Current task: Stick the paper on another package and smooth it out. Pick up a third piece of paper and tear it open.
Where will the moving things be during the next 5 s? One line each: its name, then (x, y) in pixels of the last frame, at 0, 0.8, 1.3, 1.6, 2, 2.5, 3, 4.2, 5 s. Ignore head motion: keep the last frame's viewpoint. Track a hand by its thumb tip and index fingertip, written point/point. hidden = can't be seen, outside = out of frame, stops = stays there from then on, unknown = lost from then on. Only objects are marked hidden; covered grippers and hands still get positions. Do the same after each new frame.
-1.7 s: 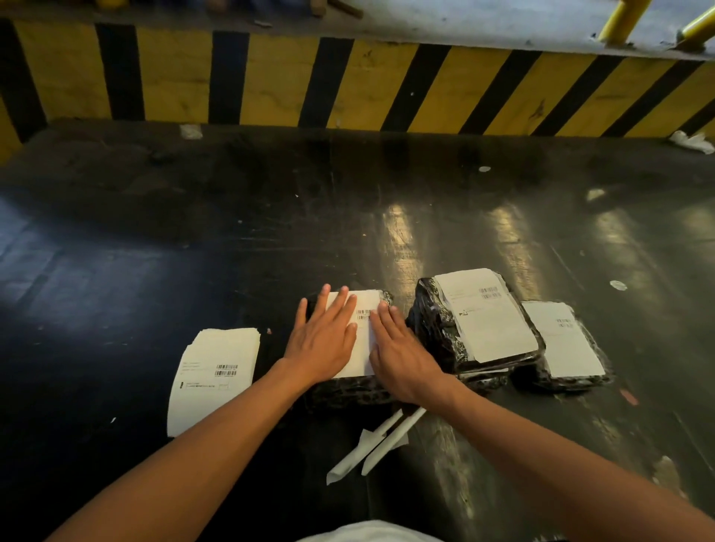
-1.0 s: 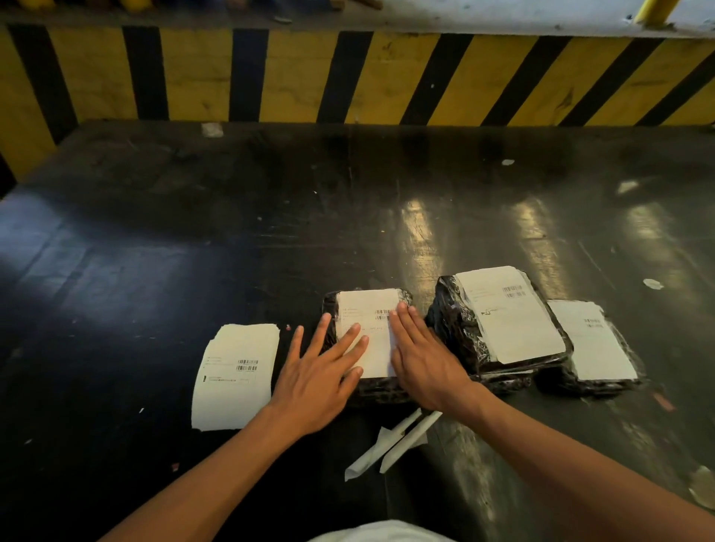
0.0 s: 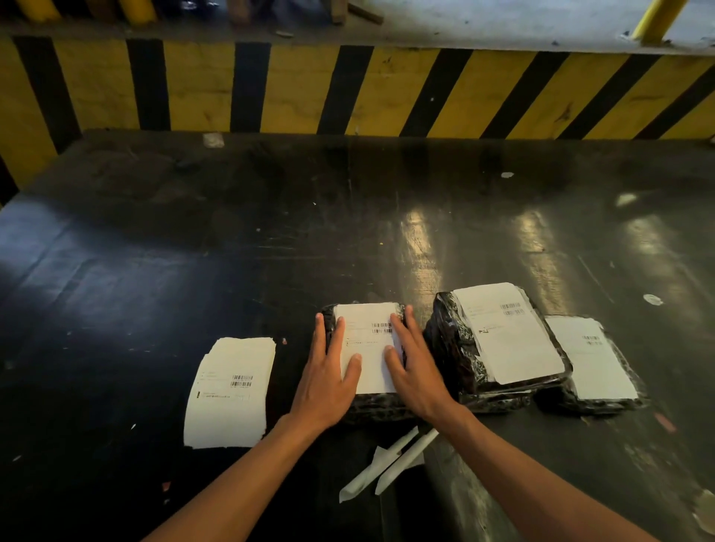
black plastic-wrapped package: (368, 350) (368, 346) (367, 336) (365, 339) (364, 334) (355, 333) (407, 286) (597, 340) (599, 343)
left hand: (361, 352)/(339, 312) (361, 348)/(334, 310) (358, 336)/(333, 300) (355, 336)/(333, 306) (351, 327)/(332, 301) (341, 342)/(322, 312) (394, 279)/(372, 242) (595, 348)/(559, 313) (588, 294)/(609, 283)
right hand: (386, 347)/(394, 313) (385, 346)/(394, 311) (383, 333)/(392, 298) (380, 331)/(389, 301) (377, 324)/(388, 298) (363, 327)/(371, 289) (428, 283)/(437, 250) (620, 340)/(612, 307) (576, 289)/(570, 270)

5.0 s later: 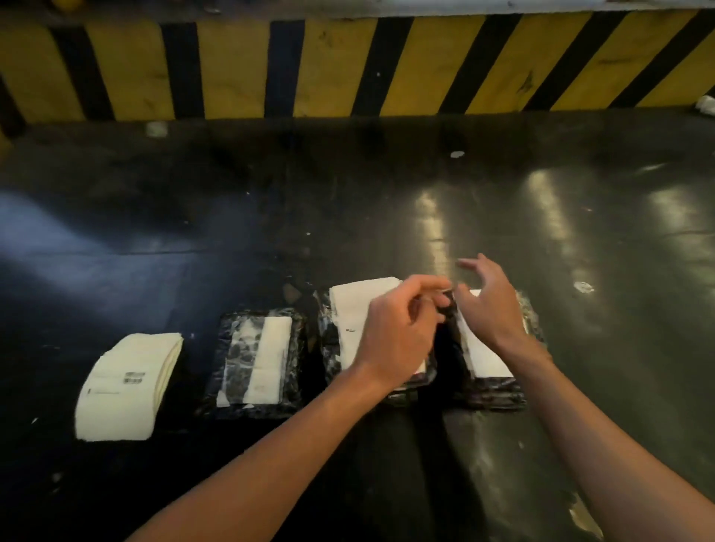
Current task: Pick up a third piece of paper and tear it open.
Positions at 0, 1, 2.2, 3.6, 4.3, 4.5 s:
white barcode shipping label: (125, 384) (131, 383) (149, 267) (165, 300) (174, 300) (170, 312)
left hand: (426, 295)/(447, 284) (112, 375)/(88, 368) (159, 284)/(151, 267) (160, 313)/(164, 293) (172, 308)/(167, 291) (175, 310)/(167, 292)
right hand: (457, 285)/(457, 264) (245, 369)/(248, 330) (179, 272)/(167, 277) (171, 291)/(166, 294) (178, 294)/(173, 297) (181, 297)/(171, 301)

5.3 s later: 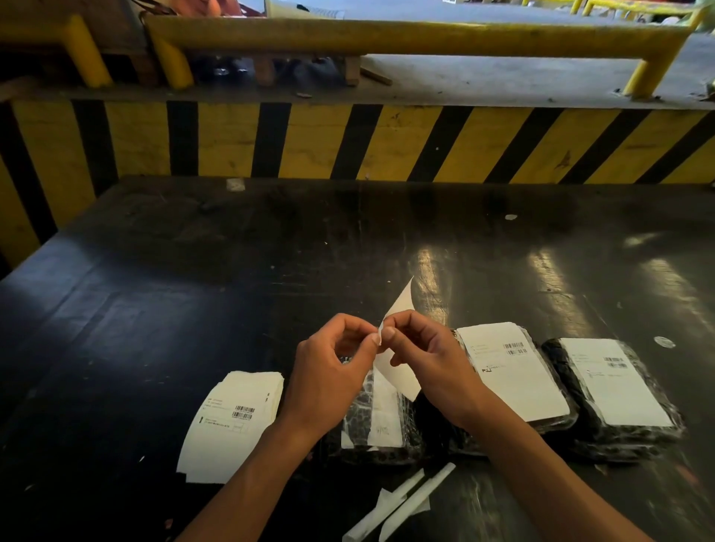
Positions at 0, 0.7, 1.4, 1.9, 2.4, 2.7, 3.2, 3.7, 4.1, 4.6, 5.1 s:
white barcode shipping label: (399, 341) (403, 349) (404, 352) (402, 353) (407, 354) (411, 357) (409, 347) (412, 342) (394, 365) (328, 349) (246, 343)
white label backing paper: hidden hidden hidden hidden hidden hidden hidden hidden (390, 379) (387, 365) (435, 329)
left hand: (379, 335)/(375, 328) (382, 357)/(375, 351) (384, 364)/(375, 351) (386, 367)/(377, 351) (380, 369)/(377, 358) (385, 368)/(377, 357) (387, 368)/(380, 358) (382, 366)/(381, 361) (367, 363)/(373, 367) (280, 348)/(289, 347) (219, 334)/(228, 334)
right hand: (383, 330)/(377, 335) (383, 346)/(376, 354) (383, 352)/(375, 359) (382, 351)/(375, 361) (384, 356)/(378, 365) (384, 360)/(377, 366) (386, 357)/(379, 370) (385, 359)/(380, 369) (398, 367)/(395, 376) (423, 368)/(425, 376) (457, 336)/(460, 341)

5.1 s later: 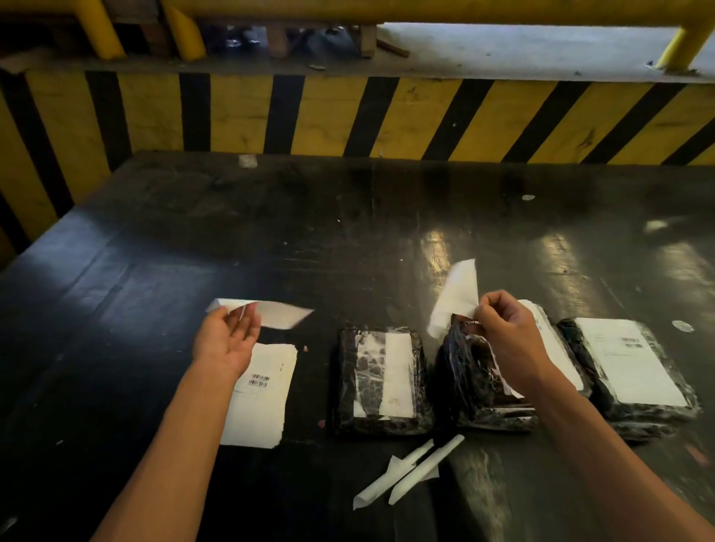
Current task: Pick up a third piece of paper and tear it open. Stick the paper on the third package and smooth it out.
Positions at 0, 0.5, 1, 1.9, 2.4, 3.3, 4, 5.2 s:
white barcode shipping label: (261, 313) (342, 309) (371, 314) (384, 341) (382, 368) stops
white label backing paper: (455, 296) (400, 471) (348, 517) stops
left hand: (236, 304)/(244, 304) (316, 295)/(320, 292) (351, 302)/(354, 302) (352, 340)/(351, 332) (354, 365)/(348, 354) (355, 370)/(350, 360) (363, 386)/(346, 351) (368, 357)/(372, 329)
right hand: (472, 310)/(475, 314) (415, 451)/(412, 452) (384, 364)/(397, 334) (409, 348)/(415, 333) (405, 369)/(408, 352) (406, 380)/(411, 359) (407, 383)/(413, 343) (402, 441)/(388, 399)

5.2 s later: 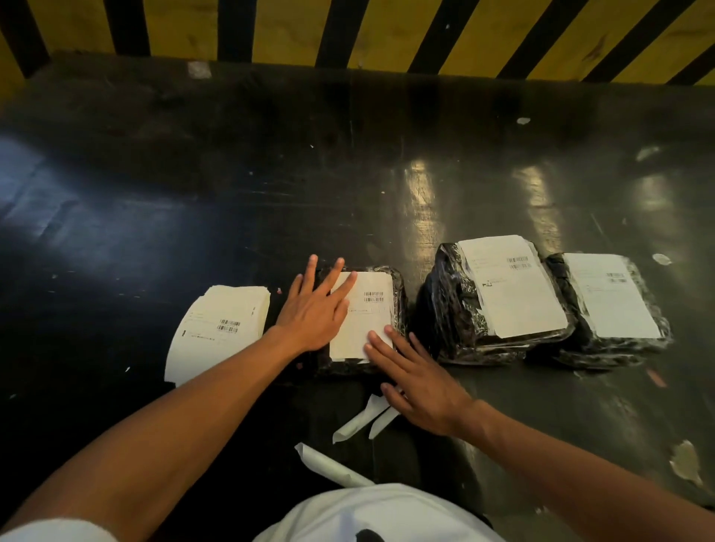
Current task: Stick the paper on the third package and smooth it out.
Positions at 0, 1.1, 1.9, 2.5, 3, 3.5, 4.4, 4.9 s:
left hand: (347, 299)/(351, 269) (340, 302)/(333, 269) (342, 304)/(334, 270) (341, 305)/(335, 272) (370, 305)/(368, 273) (365, 318)/(360, 283) (346, 346)/(337, 308) (331, 375)/(331, 337)
right hand: (382, 382)/(367, 341) (352, 306)/(354, 275) (370, 346)/(375, 308) (380, 389)/(374, 346) (381, 333)/(390, 298) stops

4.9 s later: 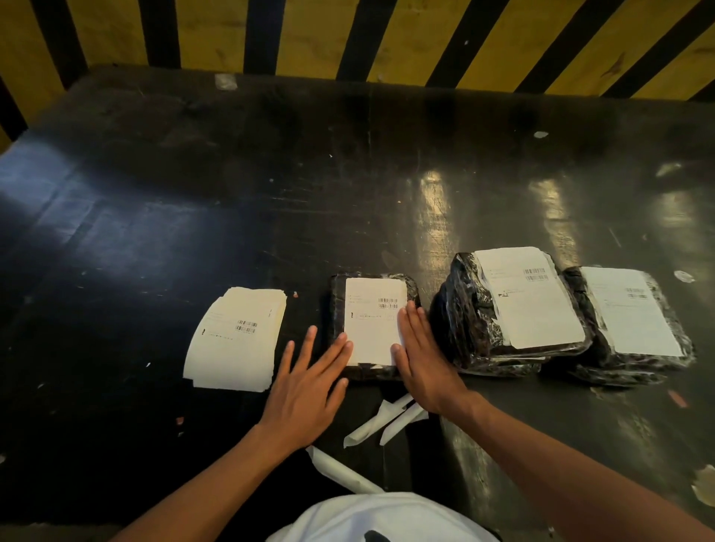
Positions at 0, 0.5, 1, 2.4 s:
black plastic-wrapped package: (374, 324) (374, 324) (374, 324) (575, 226)
white barcode shipping label: (374, 321) (374, 321) (374, 321) (579, 221)
left hand: (345, 379)/(345, 341) (367, 319)/(350, 282) (356, 327)/(343, 292) (548, 231)/(525, 183)
right hand: (395, 344)/(404, 308) (395, 318)/(407, 285) (401, 332)/(409, 296) (624, 233)/(630, 186)

